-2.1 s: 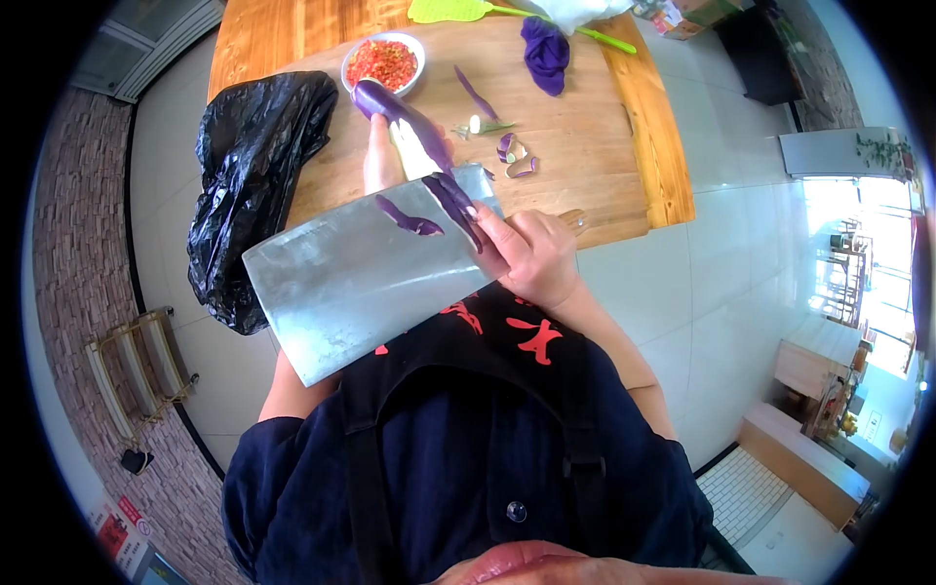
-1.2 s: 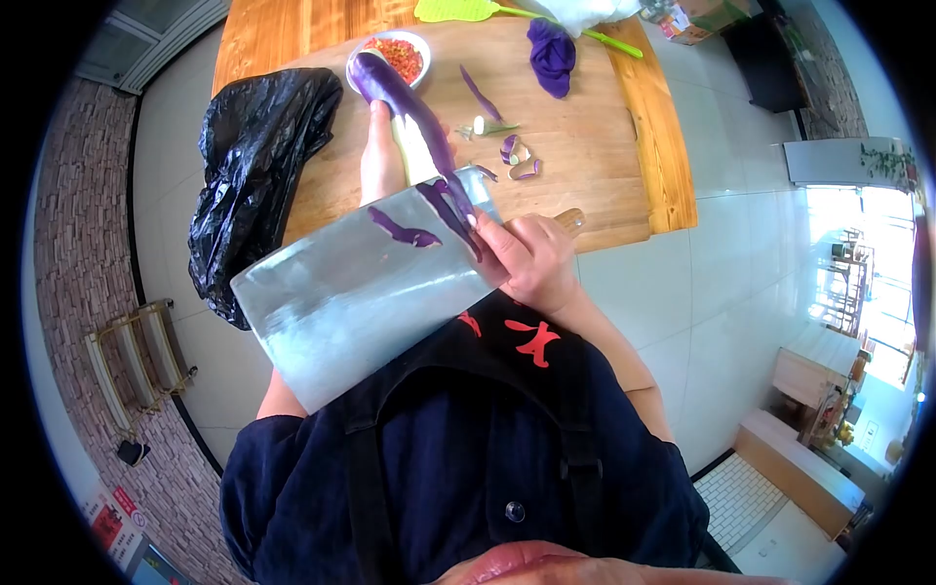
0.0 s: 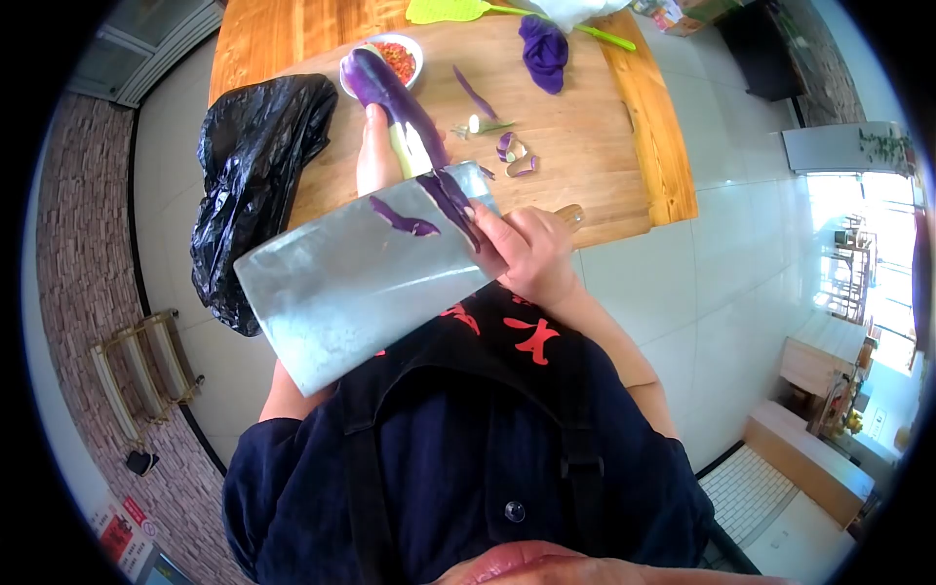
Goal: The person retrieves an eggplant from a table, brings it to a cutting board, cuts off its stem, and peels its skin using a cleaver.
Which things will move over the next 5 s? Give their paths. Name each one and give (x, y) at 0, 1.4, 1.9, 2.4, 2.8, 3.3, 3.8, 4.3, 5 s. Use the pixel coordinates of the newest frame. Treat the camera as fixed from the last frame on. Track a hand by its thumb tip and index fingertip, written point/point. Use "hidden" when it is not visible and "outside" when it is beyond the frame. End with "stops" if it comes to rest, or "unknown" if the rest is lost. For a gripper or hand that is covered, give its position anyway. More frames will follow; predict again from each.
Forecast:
long purple eggplant: (412, 135) (407, 132) (408, 142) (410, 141) (412, 138) (415, 135) (423, 126) (438, 181) (406, 137)
steel cleaver with wooden handle: (370, 275) (385, 235) (374, 270) (366, 277) (361, 280) (362, 273) (375, 247) (433, 129) (360, 279)
left hand: (367, 109)/(425, 120) (365, 109)/(414, 110) (357, 106)/(412, 110) (364, 107)/(423, 116) (365, 105)/(427, 116) (367, 105)/(424, 112) (386, 110)/(439, 123) (398, 123)/(449, 128) (359, 103)/(413, 103)
right hand: (479, 237)/(473, 210) (495, 225)/(488, 192) (478, 239)/(468, 209) (479, 238)/(466, 211) (476, 237)/(461, 209) (475, 229)/(463, 203) (483, 220)/(472, 192) (517, 186)/(511, 158) (473, 238)/(458, 209)

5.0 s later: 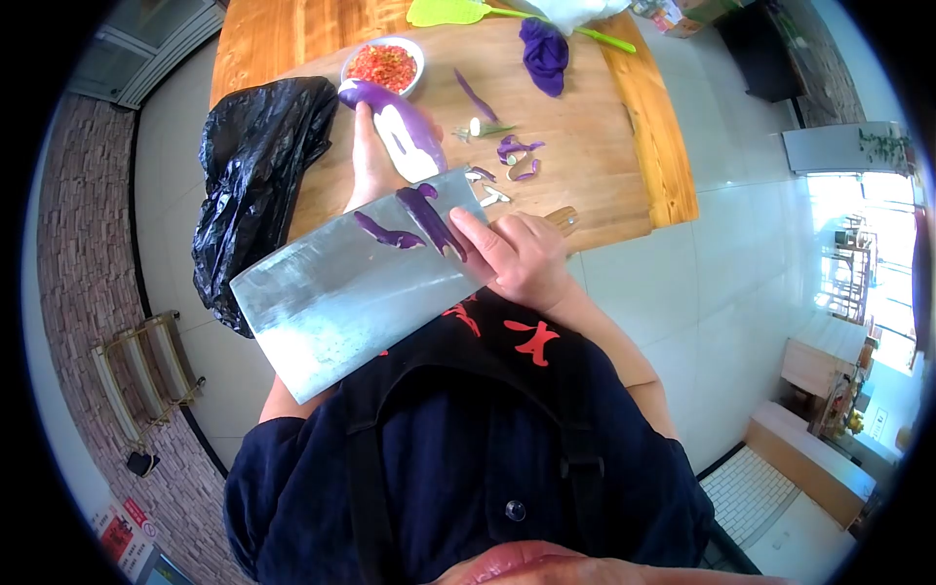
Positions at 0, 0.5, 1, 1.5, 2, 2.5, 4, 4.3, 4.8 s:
long purple eggplant: (408, 140) (413, 141) (418, 138) (420, 143) (427, 133) (434, 129) (444, 129) (447, 126) (446, 212)
steel cleaver with wooden handle: (363, 282) (369, 275) (373, 263) (367, 285) (377, 250) (381, 239) (382, 239) (388, 226) (431, 150)
left hand: (361, 107)/(415, 107) (368, 103)/(424, 116) (371, 107)/(429, 119) (376, 107)/(431, 124) (384, 115)/(436, 130) (402, 121)/(443, 136) (413, 144)/(462, 156) (418, 150)/(466, 163) (420, 158)/(468, 175)
right hand: (475, 241)/(460, 213) (476, 231)/(466, 206) (478, 230)/(468, 202) (477, 237)/(464, 213) (484, 221)/(474, 196) (494, 220)/(484, 190) (492, 223)/(481, 192) (496, 212)/(486, 181) (524, 184)/(517, 152)

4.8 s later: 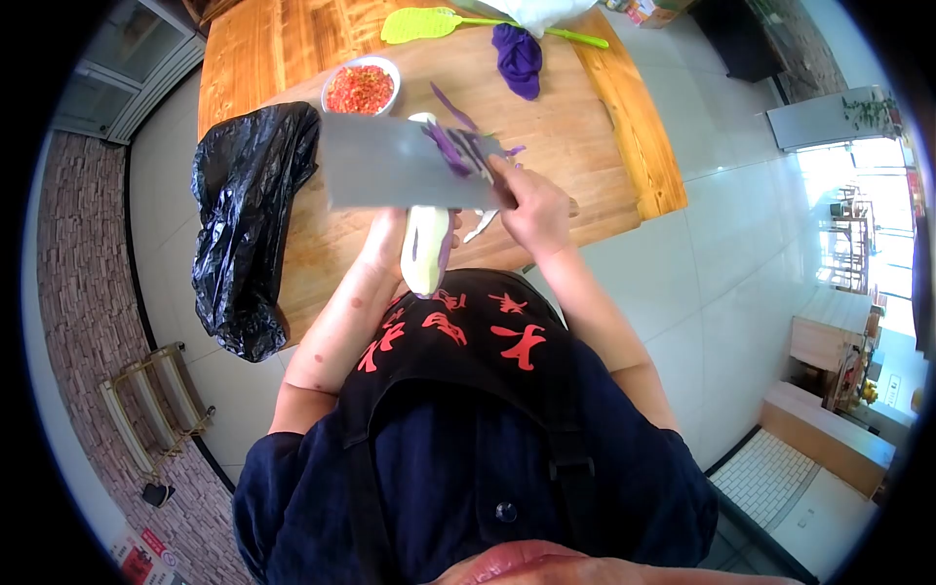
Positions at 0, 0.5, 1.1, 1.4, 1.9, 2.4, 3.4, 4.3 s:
long purple eggplant: (429, 222) (384, 151) (396, 157) (395, 159) (400, 159) (401, 160) (400, 137) (415, 130)
steel cleaver with wooden handle: (408, 164) (372, 247) (355, 290) (349, 302) (356, 293) (358, 293) (368, 251) (356, 259)
left hand: (398, 173)/(447, 185) (346, 134)/(386, 128) (354, 128)/(401, 126) (348, 130)/(395, 123) (357, 131)/(408, 133) (363, 129)/(415, 139) (366, 131)/(421, 138) (399, 136)/(438, 138)
right hand: (502, 188)/(491, 158) (480, 228)/(468, 195) (461, 246)/(443, 220) (458, 253)/(437, 229) (465, 241)/(448, 221) (462, 249)/(444, 222) (471, 218)/(464, 193) (473, 212)/(465, 186)

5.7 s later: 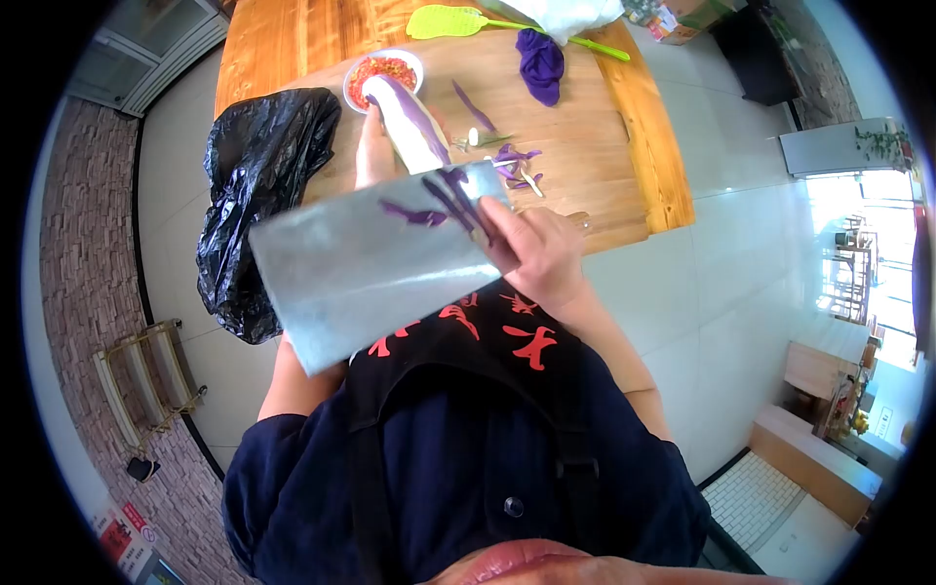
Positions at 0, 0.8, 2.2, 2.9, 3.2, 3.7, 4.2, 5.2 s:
long purple eggplant: (415, 135) (412, 140) (419, 137) (423, 131) (429, 126) (437, 124) (446, 112) (450, 240)
steel cleaver with wooden handle: (380, 262) (367, 270) (367, 274) (370, 261) (372, 255) (365, 258) (380, 231) (409, 170)
left hand: (381, 106)/(424, 100) (371, 107)/(420, 102) (382, 106)/(433, 112) (389, 113)/(435, 118) (396, 118)/(436, 116) (416, 129)/(448, 133) (424, 144)/(458, 150) (431, 174)/(469, 190)
right hand: (498, 226)/(486, 196) (479, 233)/(466, 209) (479, 239)/(466, 212) (482, 227)/(470, 199) (487, 218)/(474, 195) (488, 220)/(480, 192) (499, 207)/(497, 178) (528, 183)/(527, 164)

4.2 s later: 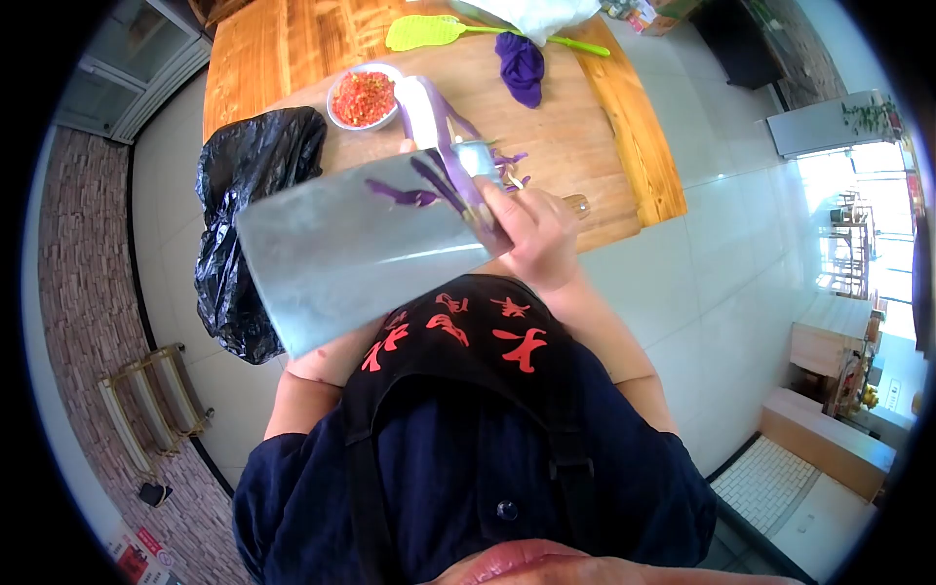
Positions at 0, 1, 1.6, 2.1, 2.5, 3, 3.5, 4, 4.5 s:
long purple eggplant: (426, 123) (439, 249) (393, 145) (397, 151) (411, 138) (422, 137) (427, 125) (441, 122) (454, 111)
steel cleaver with wooden handle: (369, 246) (393, 183) (359, 282) (357, 295) (363, 268) (359, 277) (368, 247) (360, 248) (388, 196)
left hand: (407, 156)/(440, 159) (415, 185)/(454, 199) (348, 112)/(400, 110) (353, 114)/(404, 115) (373, 118)/(421, 122) (379, 123)/(431, 128) (390, 132)/(441, 138) (400, 146)/(450, 156) (425, 169)/(469, 183)
right hand: (483, 213)/(478, 185) (511, 187)/(509, 169) (472, 233)/(457, 208) (466, 242)/(450, 220) (475, 228)/(461, 205) (479, 227)/(463, 207) (484, 216)/(473, 192) (490, 212)/(483, 185) (509, 191)/(504, 163)

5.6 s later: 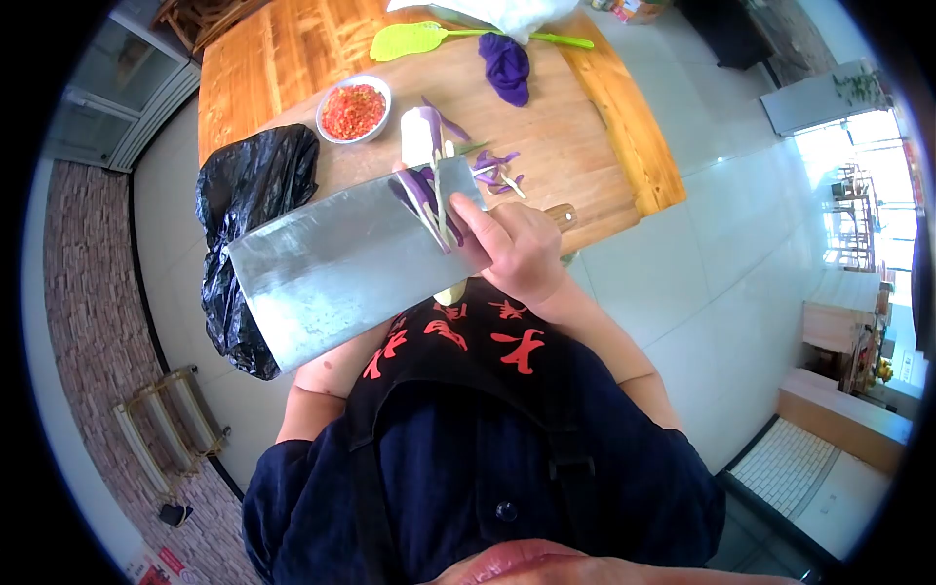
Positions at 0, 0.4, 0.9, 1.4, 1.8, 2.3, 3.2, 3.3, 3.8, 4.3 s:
long purple eggplant: (421, 143) (428, 146) (443, 271) (423, 150) (418, 152) (426, 233) (420, 158) (422, 156) (425, 239) (398, 182)
steel cleaver with wooden handle: (355, 260) (365, 241) (376, 218) (367, 252) (356, 266) (441, 138) (362, 262) (367, 245) (456, 145) (359, 310)
left hand: (395, 172)/(436, 172) (410, 189)/(447, 189) (416, 196)/(453, 199) (395, 164)/(441, 165) (399, 178)/(440, 181) (397, 189)/(440, 193) (389, 168)/(432, 169) (388, 170)/(431, 171) (398, 189)/(436, 190) (371, 148)/(413, 145)
right hand: (470, 226)/(461, 196) (478, 225)/(471, 194) (483, 209)/(477, 180) (482, 232)/(468, 199) (464, 234)/(452, 203) (509, 204)/(503, 174) (461, 245)/(455, 211) (463, 237)/(460, 202) (514, 215)/(504, 192) (459, 272)/(445, 242)

